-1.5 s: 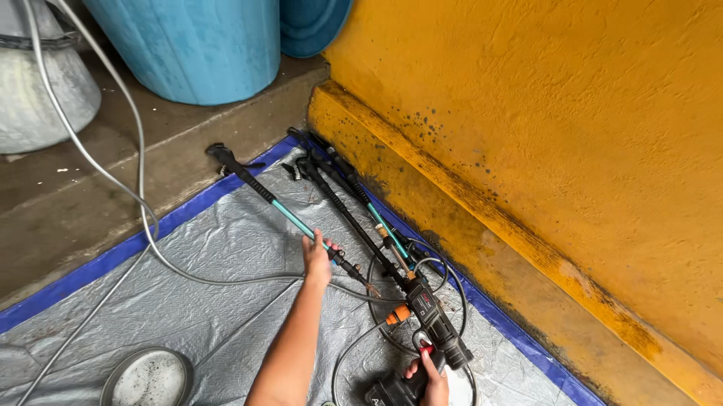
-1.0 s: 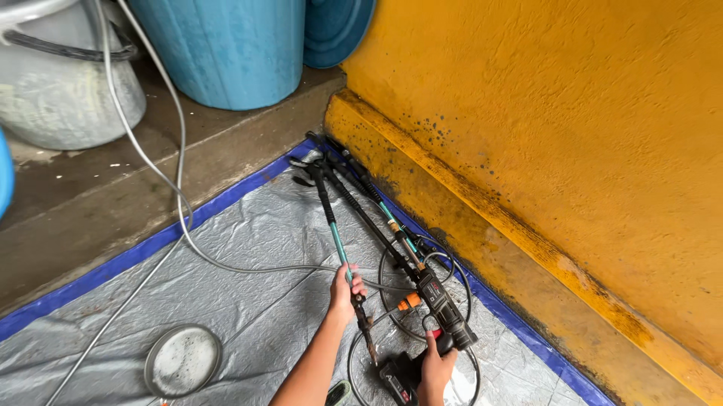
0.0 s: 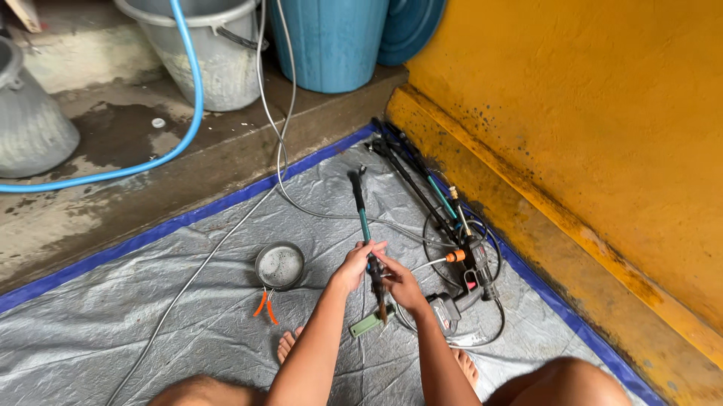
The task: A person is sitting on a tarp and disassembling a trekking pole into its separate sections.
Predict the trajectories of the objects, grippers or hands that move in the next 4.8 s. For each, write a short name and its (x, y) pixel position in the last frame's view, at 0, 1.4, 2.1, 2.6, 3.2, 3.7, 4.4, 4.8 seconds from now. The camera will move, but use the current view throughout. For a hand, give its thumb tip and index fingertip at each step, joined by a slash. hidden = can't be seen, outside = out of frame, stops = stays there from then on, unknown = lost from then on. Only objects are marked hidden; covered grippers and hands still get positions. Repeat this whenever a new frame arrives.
teal and black trekking pole: (366, 231) (373, 291) (379, 305) (384, 307) (372, 301) (374, 300) (369, 292) (379, 286)
left hand: (378, 238)/(379, 244) (373, 229)/(382, 231) (383, 232)/(393, 245) (392, 237)/(401, 255) (382, 238)/(383, 244) (378, 240)/(392, 266) (382, 244)/(387, 253) (394, 245)/(394, 244)
right hand: (376, 284)/(371, 249) (392, 246)/(392, 244) (390, 232)/(388, 239) (408, 235)/(400, 244) (376, 256)/(383, 254) (379, 252)/(382, 250) (384, 250)/(388, 242) (400, 248)/(404, 244)

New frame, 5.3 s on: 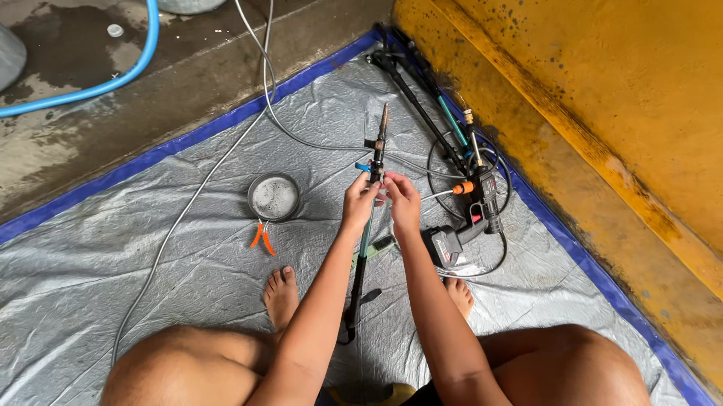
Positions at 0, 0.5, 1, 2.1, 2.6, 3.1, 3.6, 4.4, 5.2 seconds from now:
left hand: (387, 176)/(383, 161) (388, 190)/(382, 168) (384, 189)/(379, 167) (382, 190)/(379, 166) (381, 191)/(378, 169) (381, 191)/(378, 168) (384, 190)/(374, 175) (387, 191)/(384, 175) (391, 186)/(386, 174)

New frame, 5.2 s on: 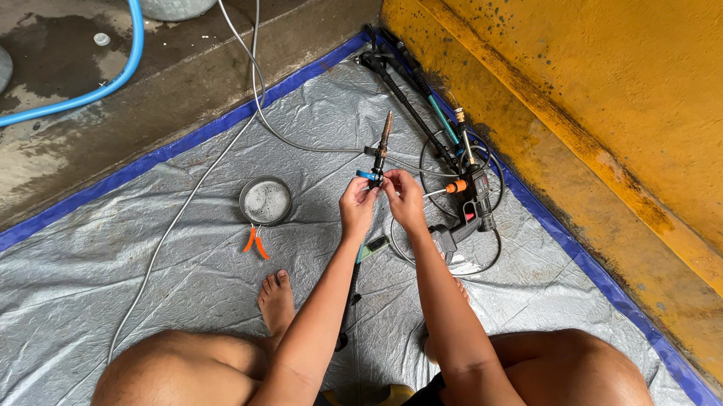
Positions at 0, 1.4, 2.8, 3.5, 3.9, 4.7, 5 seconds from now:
left hand: (381, 187)/(376, 174) (380, 179)/(370, 171) (378, 190)/(372, 169) (377, 191)/(372, 169) (376, 191)/(371, 169) (375, 189)/(360, 177) (376, 189)/(361, 178)

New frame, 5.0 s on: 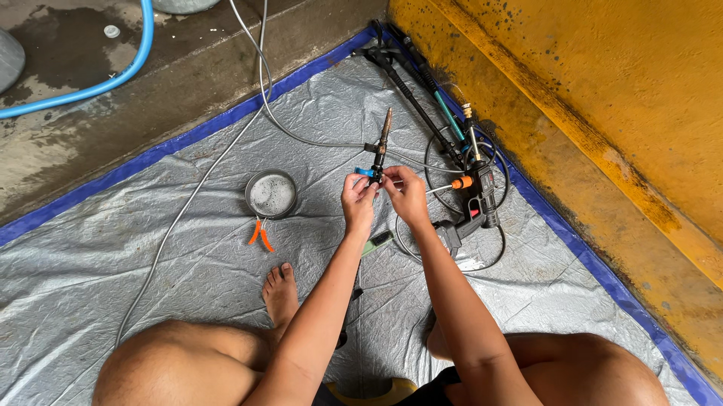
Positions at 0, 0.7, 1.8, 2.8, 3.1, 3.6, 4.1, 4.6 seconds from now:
teal and black trekking pole: (364, 232) (365, 232) (367, 230) (374, 231) (382, 235) (390, 229) (384, 224) (337, 210)
black cordless pressure washer gun: (480, 196) (480, 196) (480, 196) (480, 196) (480, 196) (479, 194) (477, 193) (427, 166)
left hand: (382, 182)/(368, 171) (383, 183)/(370, 172) (386, 181)/(374, 172) (398, 176)/(384, 162) (415, 183)/(402, 168) (427, 179)/(415, 163) (416, 165)/(404, 153) (346, 142)/(331, 134)
right hand: (380, 177)/(379, 172) (384, 174)/(381, 172) (386, 174)/(383, 171) (394, 176)/(397, 167) (436, 186)/(438, 187) (462, 210)/(484, 214) (453, 208)/(463, 215) (429, 203)/(437, 208)

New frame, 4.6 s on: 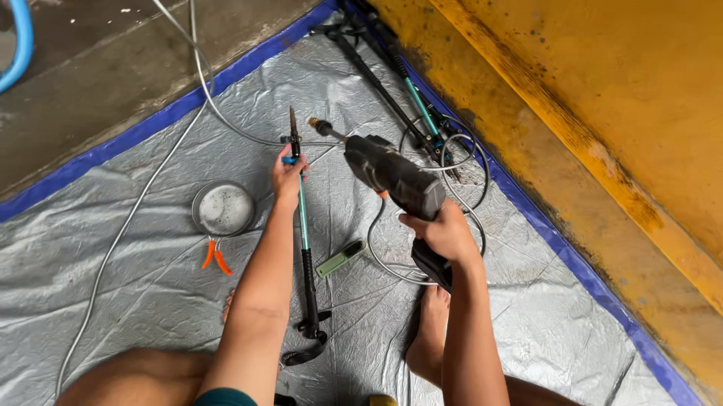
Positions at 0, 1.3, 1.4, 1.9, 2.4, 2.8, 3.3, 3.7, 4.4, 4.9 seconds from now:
teal and black trekking pole: (304, 228) (308, 223) (313, 228) (325, 241) (331, 250) (329, 267) (330, 265) (327, 265) stops
black cordless pressure washer gun: (401, 186) (425, 169) (433, 171) stops
left hand: (308, 149)/(290, 139) (320, 148)/(299, 134) (329, 155)/(310, 141) (349, 172)/(334, 152) (345, 169)/(343, 164) (346, 182)/(339, 173) (350, 185)/(344, 176) (344, 181)/(339, 172) stops
right hand: (405, 228)/(414, 234) (412, 180)/(414, 187) (421, 183)/(420, 183) (421, 181)/(432, 192) (346, 164)/(346, 161) (344, 183)/(349, 171) (351, 179)/(350, 174) (346, 181)/(346, 172) (344, 178)/(346, 170) (340, 179)/(341, 175)

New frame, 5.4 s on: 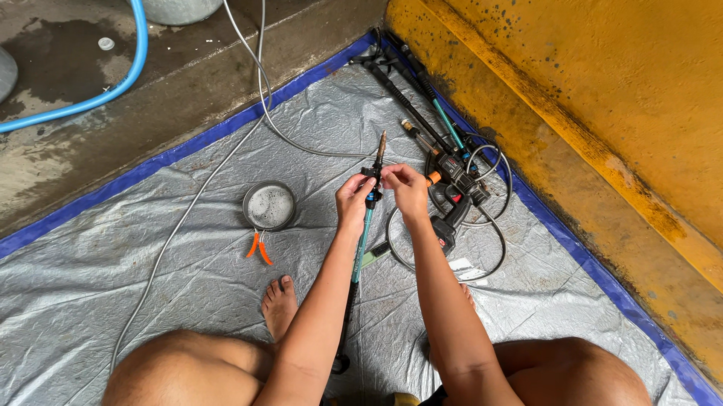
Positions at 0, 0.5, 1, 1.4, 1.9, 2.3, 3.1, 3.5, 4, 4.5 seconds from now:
teal and black trekking pole: (360, 248) (361, 250) (361, 250) (361, 252) (361, 246) (358, 239) (356, 231) (368, 233) stops
left hand: (380, 174)/(375, 166) (381, 176)/(373, 165) (382, 175)/(372, 161) (376, 177)/(369, 160) (388, 202)/(389, 199) (374, 195)/(370, 185) (378, 180)/(375, 169) (383, 166)/(379, 168) (381, 169)/(377, 161) (378, 170)/(377, 164)
right hand: (379, 169)/(381, 168) (379, 171)/(380, 170) (378, 173)/(379, 170) (363, 185)/(372, 181) (360, 178)/(371, 182) (357, 172)/(374, 173) (351, 157)/(359, 155) (364, 173)/(369, 177) (370, 168)/(373, 174) (368, 163)/(371, 170)

